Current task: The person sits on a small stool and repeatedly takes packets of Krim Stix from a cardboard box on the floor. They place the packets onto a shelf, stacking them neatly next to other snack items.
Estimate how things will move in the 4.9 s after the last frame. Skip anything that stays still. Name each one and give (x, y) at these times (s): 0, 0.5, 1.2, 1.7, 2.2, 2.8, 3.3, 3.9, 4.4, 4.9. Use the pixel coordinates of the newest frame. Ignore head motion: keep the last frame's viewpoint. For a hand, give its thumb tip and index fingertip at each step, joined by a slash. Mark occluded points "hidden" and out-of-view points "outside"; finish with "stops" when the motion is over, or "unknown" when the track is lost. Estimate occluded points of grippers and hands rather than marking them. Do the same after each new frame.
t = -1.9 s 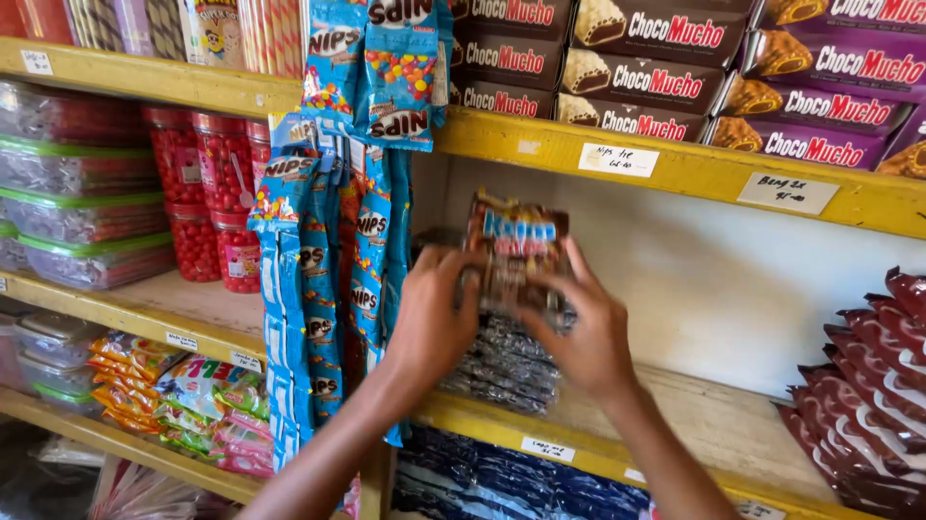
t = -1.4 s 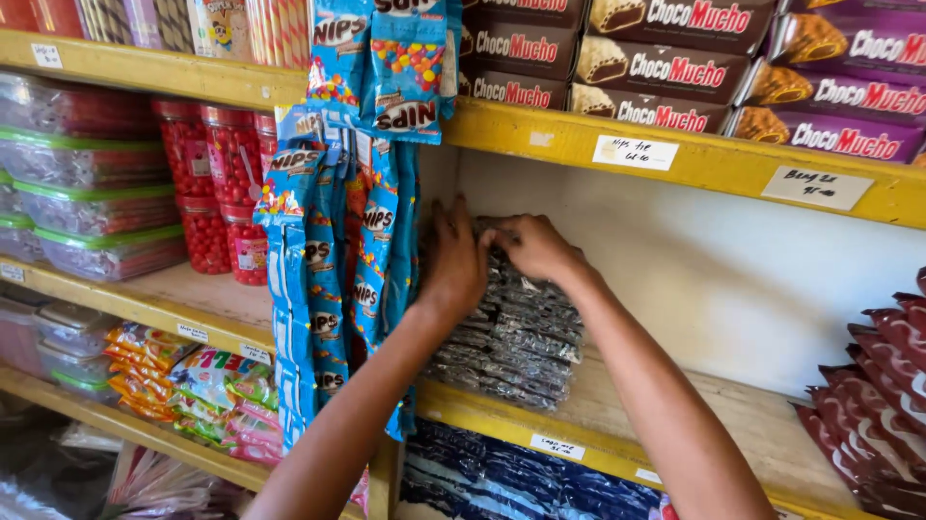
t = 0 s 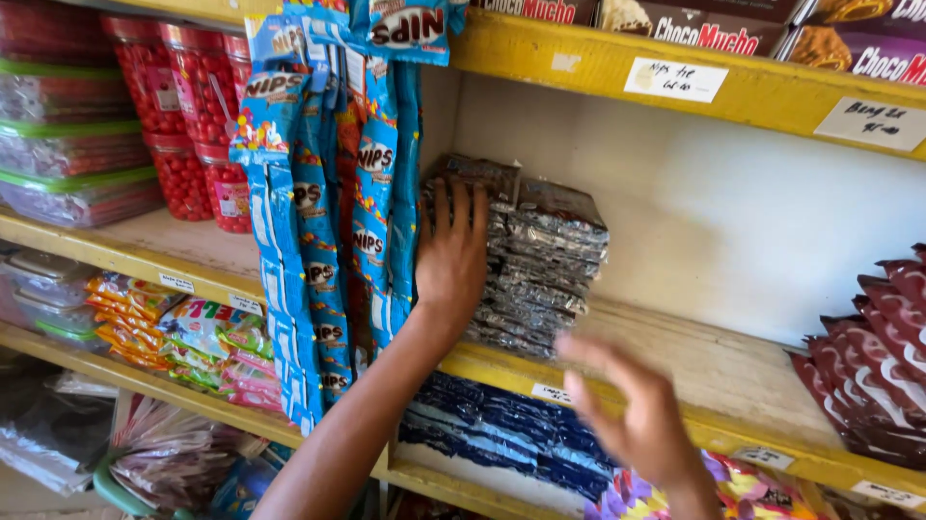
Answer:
brown Krim Stix packet: hidden hidden hidden hidden hidden outside outside (461, 507) stops
left hand: (471, 234)/(471, 185) (472, 227)/(492, 172) (471, 466)/(459, 416) outside outside outside outside (449, 507)/(446, 504) (452, 509)/(454, 503) (462, 511)/(460, 500)

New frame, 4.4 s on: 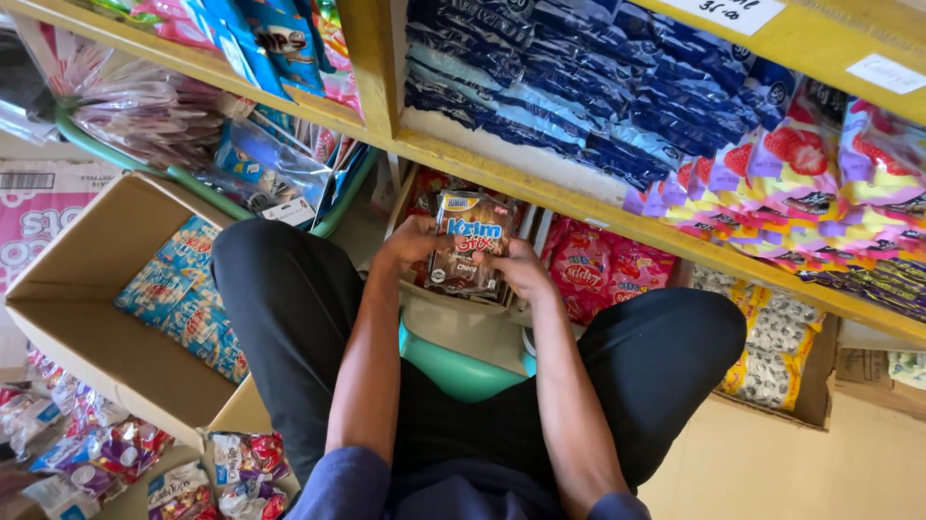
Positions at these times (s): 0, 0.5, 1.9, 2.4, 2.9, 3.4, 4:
brown Krim Stix packet: (470, 243) (475, 246) (514, 208) hidden outside outside outside
left hand: (461, 243)/(463, 236) (471, 247)/(470, 235) (471, 242)/(476, 187) unknown
right hand: (476, 257)/(476, 240) (480, 260)/(484, 237) (561, 253)/(576, 187) unknown

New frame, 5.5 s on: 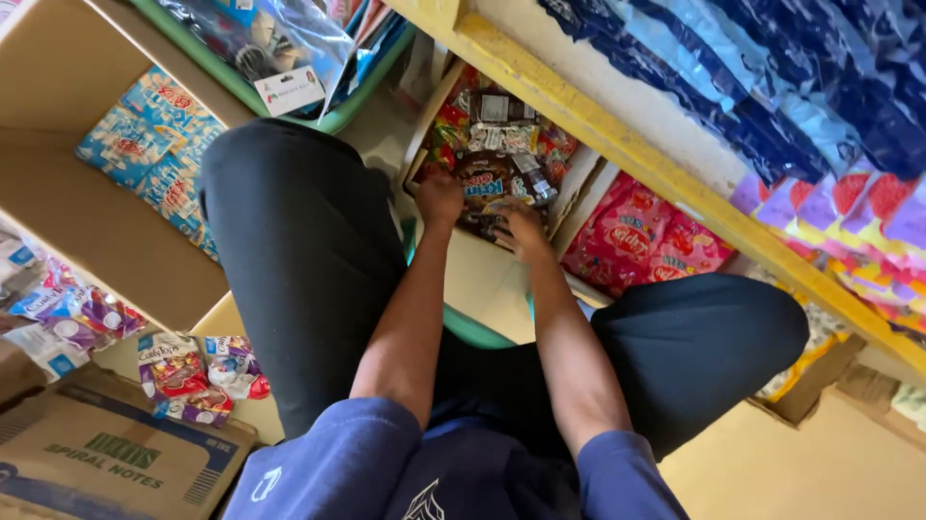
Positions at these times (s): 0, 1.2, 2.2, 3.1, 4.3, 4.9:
brown Krim Stix packet: (485, 188) (516, 197) (531, 191) (549, 209) (526, 238) (628, 87)
left hand: (452, 180)/(452, 185) (489, 197)/(498, 179) (518, 205)/(520, 187) (536, 213)/(537, 195) (528, 244)/(537, 224) (588, 49)/outside
right hand: (501, 209)/(502, 197) (531, 207)/(553, 160) (530, 212)/(532, 194) (526, 229)/(539, 209) (537, 252)/(547, 232) (621, 167)/(694, 79)

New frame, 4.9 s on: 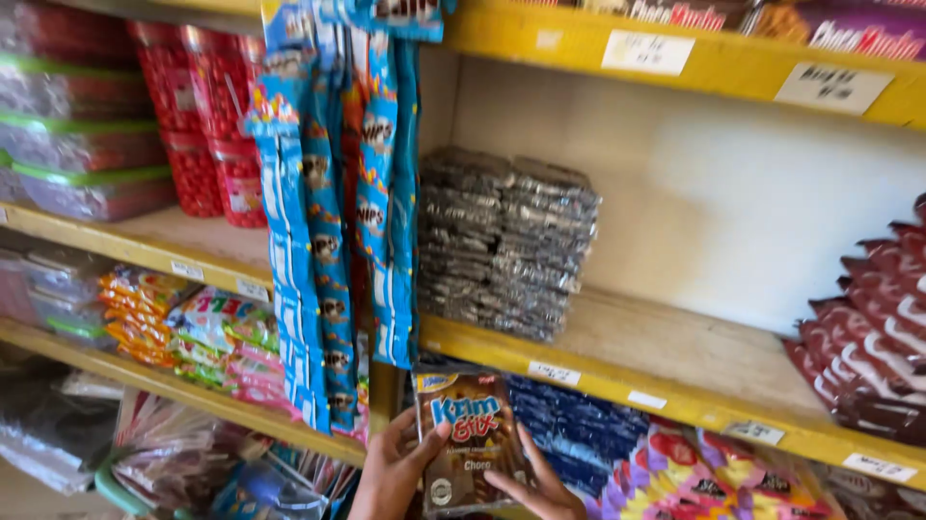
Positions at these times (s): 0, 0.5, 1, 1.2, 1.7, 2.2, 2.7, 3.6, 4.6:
brown Krim Stix packet: (466, 441) (521, 163) (504, 172) (493, 174) (477, 166) (477, 166) hidden hidden hidden
left hand: (443, 430)/(440, 406) (495, 157)/(488, 136) (479, 180)/(476, 177) (483, 205)/(475, 197) (484, 205)/(476, 168) (494, 284)/(503, 228) outside/(463, 510) outside outside
right hand: (496, 486)/(509, 427) (534, 217)/(553, 179) (498, 187)/(499, 167) (500, 200)/(501, 174) (548, 230)/(561, 187) (572, 255)/(594, 215) (517, 517)/(523, 493) outside outside

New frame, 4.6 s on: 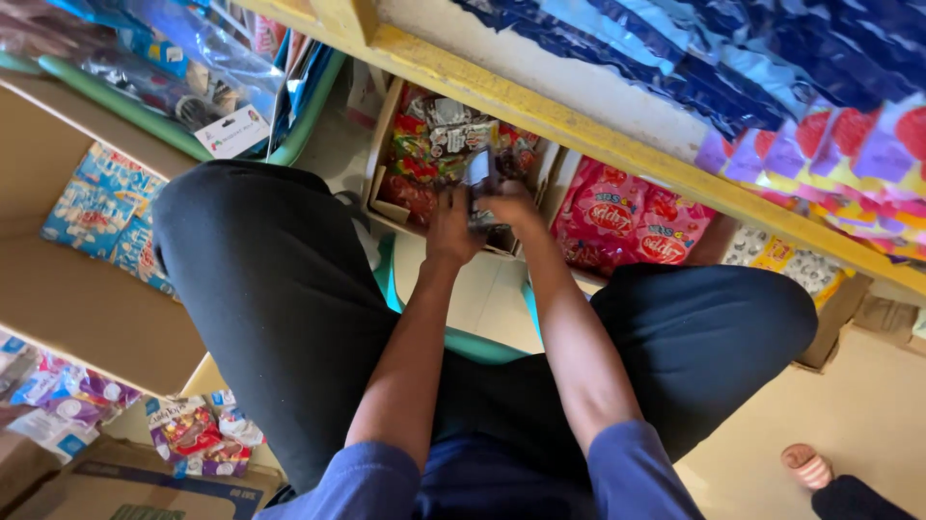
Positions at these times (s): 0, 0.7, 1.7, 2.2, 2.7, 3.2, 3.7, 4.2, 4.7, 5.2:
brown Krim Stix packet: (482, 185) (511, 210) (502, 198) (499, 217) (495, 187) (509, 214) (584, 150) hidden hidden hidden
left hand: (482, 237)/(462, 185) (491, 204)/(483, 172) (498, 199)/(496, 170) (486, 244)/(471, 220) (488, 200)/(482, 200) (486, 238)/(486, 223) (520, 172)/(489, 64) unknown
right hand: (480, 200)/(481, 193) (519, 244)/(523, 215) (515, 202)/(522, 179) (518, 224)/(546, 126) (522, 204)/(524, 181) (527, 229)/(528, 196) (577, 294)/(637, 172) unknown

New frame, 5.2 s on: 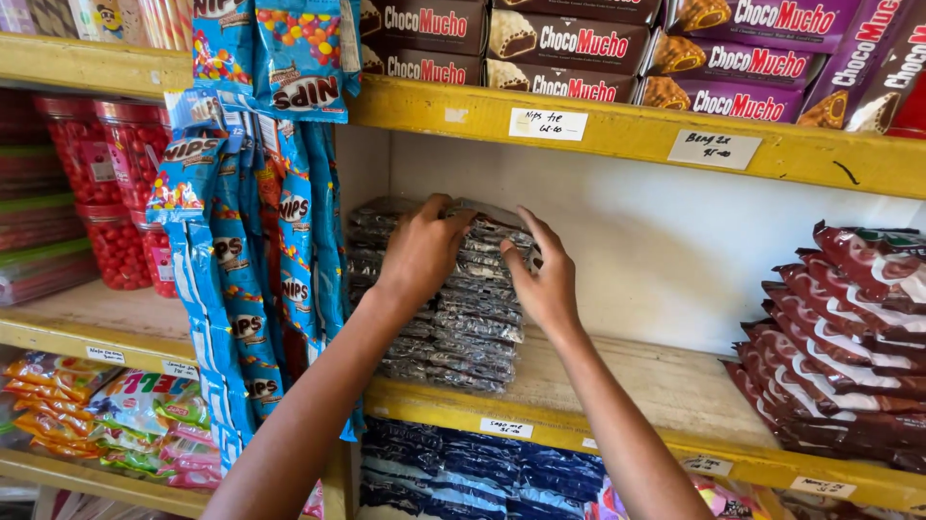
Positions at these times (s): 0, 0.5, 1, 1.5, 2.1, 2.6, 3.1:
left hand: (463, 232)/(474, 213) (442, 368)/(448, 329) outside outside outside outside outside
right hand: (500, 249)/(521, 211) (513, 415)/(530, 376) outside outside outside outside outside

